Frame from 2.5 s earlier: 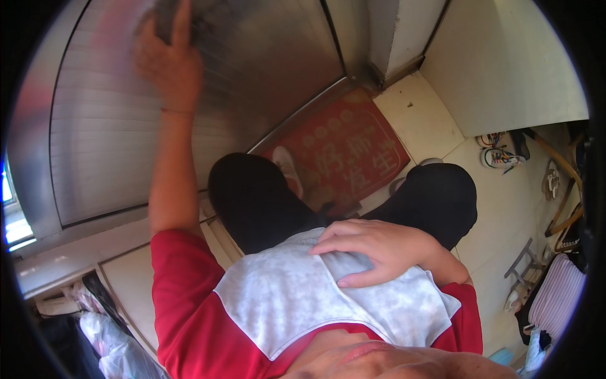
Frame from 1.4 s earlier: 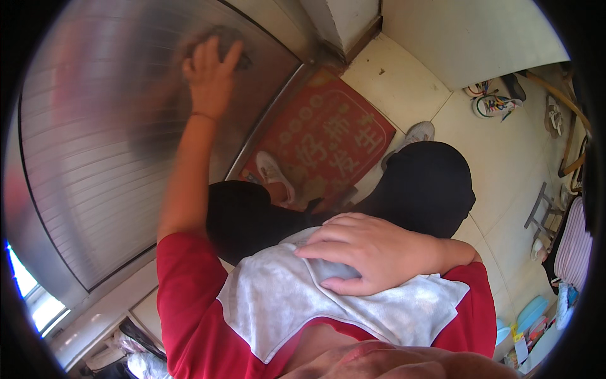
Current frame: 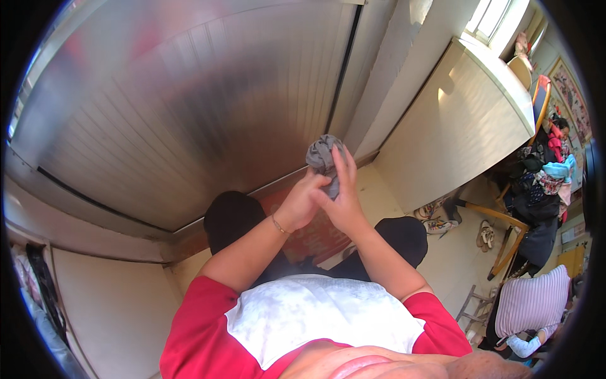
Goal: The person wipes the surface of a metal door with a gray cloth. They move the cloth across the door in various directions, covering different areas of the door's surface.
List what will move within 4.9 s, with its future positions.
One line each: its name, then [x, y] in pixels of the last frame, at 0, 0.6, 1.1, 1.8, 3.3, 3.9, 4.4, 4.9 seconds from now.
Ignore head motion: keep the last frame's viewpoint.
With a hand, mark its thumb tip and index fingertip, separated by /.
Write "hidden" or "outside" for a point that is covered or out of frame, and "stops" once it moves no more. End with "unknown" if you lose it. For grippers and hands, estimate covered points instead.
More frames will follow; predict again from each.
gray cloth: [325, 159] [320, 2] outside outside [168, 16] outside outside outside
left hand: [324, 174]/[331, 153] [125, 354]/[79, 336] [110, 320]/[59, 306] [115, 311]/[66, 294] [174, 99]/[137, 100] [209, 87]/[166, 87] [214, 91]/[213, 89] [214, 93]/[217, 81]
right hand: [312, 189]/[338, 147] outside outside outside [187, 32]/[165, 25] outside outside [197, 9]/outside

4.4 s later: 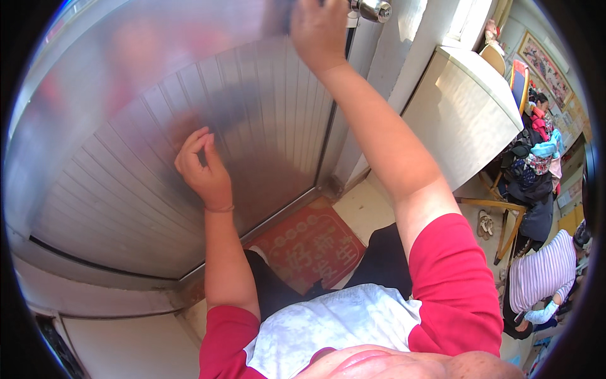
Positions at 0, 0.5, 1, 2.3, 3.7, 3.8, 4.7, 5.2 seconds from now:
gray cloth: [295, 13] [168, 20] [320, 24] [340, 113] [234, 76] [217, 99] [241, 66] [93, 155]
left hand: [210, 138]/[209, 137] [211, 141]/[211, 126] [221, 142]/[220, 125] [215, 139]/[214, 125] [219, 142]/[197, 124] [224, 142]/[201, 121] [235, 92]/[252, 75] [94, 175]/[96, 165]
right hand: [299, 3]/outside [185, 46]/[162, 32] [323, 39]/[312, 20] [332, 126]/[341, 108] [240, 117]/[233, 78] [232, 136]/[222, 94] [338, 186]/[331, 170] [330, 209]/[323, 195]

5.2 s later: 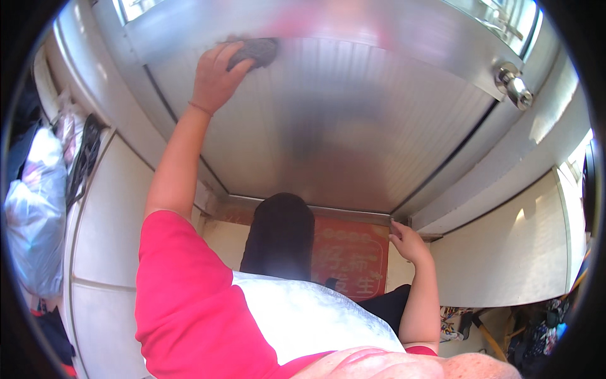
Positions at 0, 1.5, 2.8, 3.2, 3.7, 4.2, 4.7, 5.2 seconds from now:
gray cloth: [251, 52] [176, 28] [441, 29] [430, 26] outside [269, 95] [178, 106] [154, 65]
left hand: [241, 66]/[250, 60] [182, 23]/[167, 16] [453, 50]/[471, 45] [424, 40]/[446, 44] [280, 2]/outside [237, 78]/[272, 66] [153, 106]/[157, 92] [170, 68]/[145, 64]
right hand: [391, 237]/[394, 222] [383, 238]/[387, 222] [384, 250]/[388, 231] [397, 252]/[401, 235] [392, 256]/[397, 238] [362, 204]/[361, 178] [319, 200]/[314, 204] [380, 233]/[379, 227]

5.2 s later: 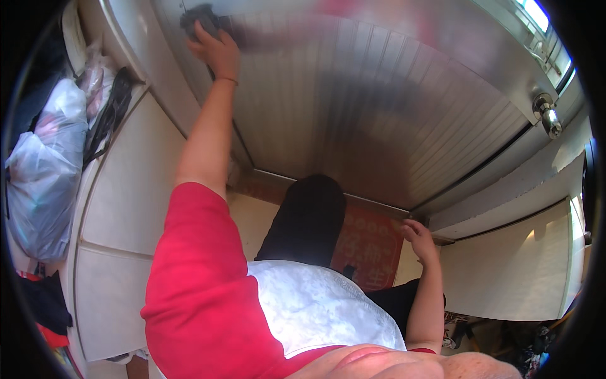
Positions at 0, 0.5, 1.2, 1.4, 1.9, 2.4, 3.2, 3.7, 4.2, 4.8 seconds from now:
gray cloth: [204, 25] [214, 35] [446, 81] [475, 102] [454, 169] [450, 95] [465, 103] [430, 135] [372, 91] [330, 89]
left hand: [221, 30]/[194, 23] [221, 33]/[197, 28] [439, 104]/[455, 94] [470, 119]/[484, 116] [440, 178]/[453, 178] [434, 117]/[455, 110] [467, 126]/[477, 126] [415, 149]/[422, 147] [361, 107]/[372, 106] [331, 103]/[335, 89]
right hand: [404, 228]/[403, 222] [394, 244]/[398, 232] [404, 273]/[411, 254] [403, 280]/[411, 261] [413, 270]/[424, 253] [408, 254]/[416, 237] [405, 255]/[412, 240] [406, 254]/[413, 241] [379, 264]/[380, 257] [304, 297]/[301, 293]

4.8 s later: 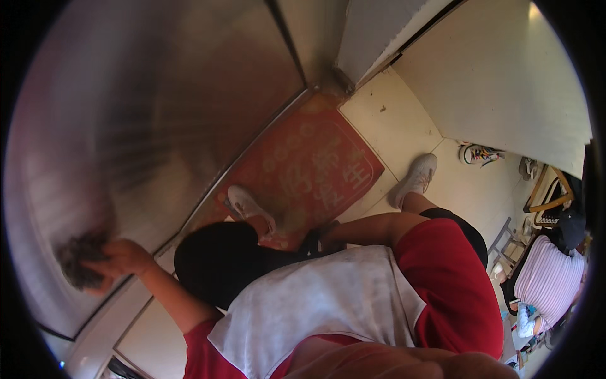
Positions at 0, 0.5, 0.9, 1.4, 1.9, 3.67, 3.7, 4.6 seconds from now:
gray cloth: [81, 261] [85, 246] [165, 343] [238, 309] [267, 346] [423, 265] [426, 266] [535, 57]
metal door: [142, 118] [142, 118] [142, 118] [142, 118] [142, 118] [109, 99] [109, 99] [152, 173]
folding stool with black straps: [317, 243] [371, 236] [373, 249] [377, 245] [396, 235] [417, 262] stops
left hand: [96, 244]/[80, 252] [105, 241]/[84, 248] [173, 339]/[148, 352] [236, 319]/[210, 310] [270, 363]/[247, 357] unknown
right hand: [325, 248]/[321, 242] [386, 244]/[387, 242] [381, 232]/[382, 221] [387, 239]/[386, 234] [418, 206]/[420, 203] [426, 286]/[387, 277] [431, 285]/[391, 277] unknown

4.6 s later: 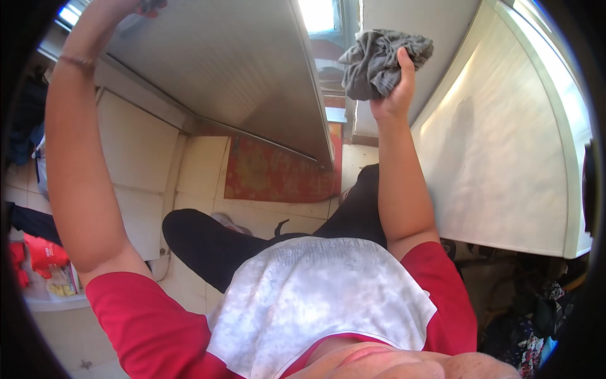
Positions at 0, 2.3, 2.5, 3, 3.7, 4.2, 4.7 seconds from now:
gray cloth: [382, 63] [210, 235] [189, 237] [102, 262] [91, 288] [144, 275] [113, 296]
metal door: [232, 66] [133, 198] [137, 209] [140, 228] [128, 205] [133, 229] [145, 214]
left hand: outside [133, 273]/[125, 268] [119, 272]/[118, 269] [120, 295]/[122, 282] [124, 307]/[121, 284] [121, 313]/[121, 282] [127, 314]/[126, 284]
right hand: [401, 50]/[381, 38] [200, 226]/[198, 230] [178, 229]/[180, 227] [113, 263]/[93, 256] [104, 285]/[90, 293] [158, 273]/[148, 285] [123, 284]/[109, 297]

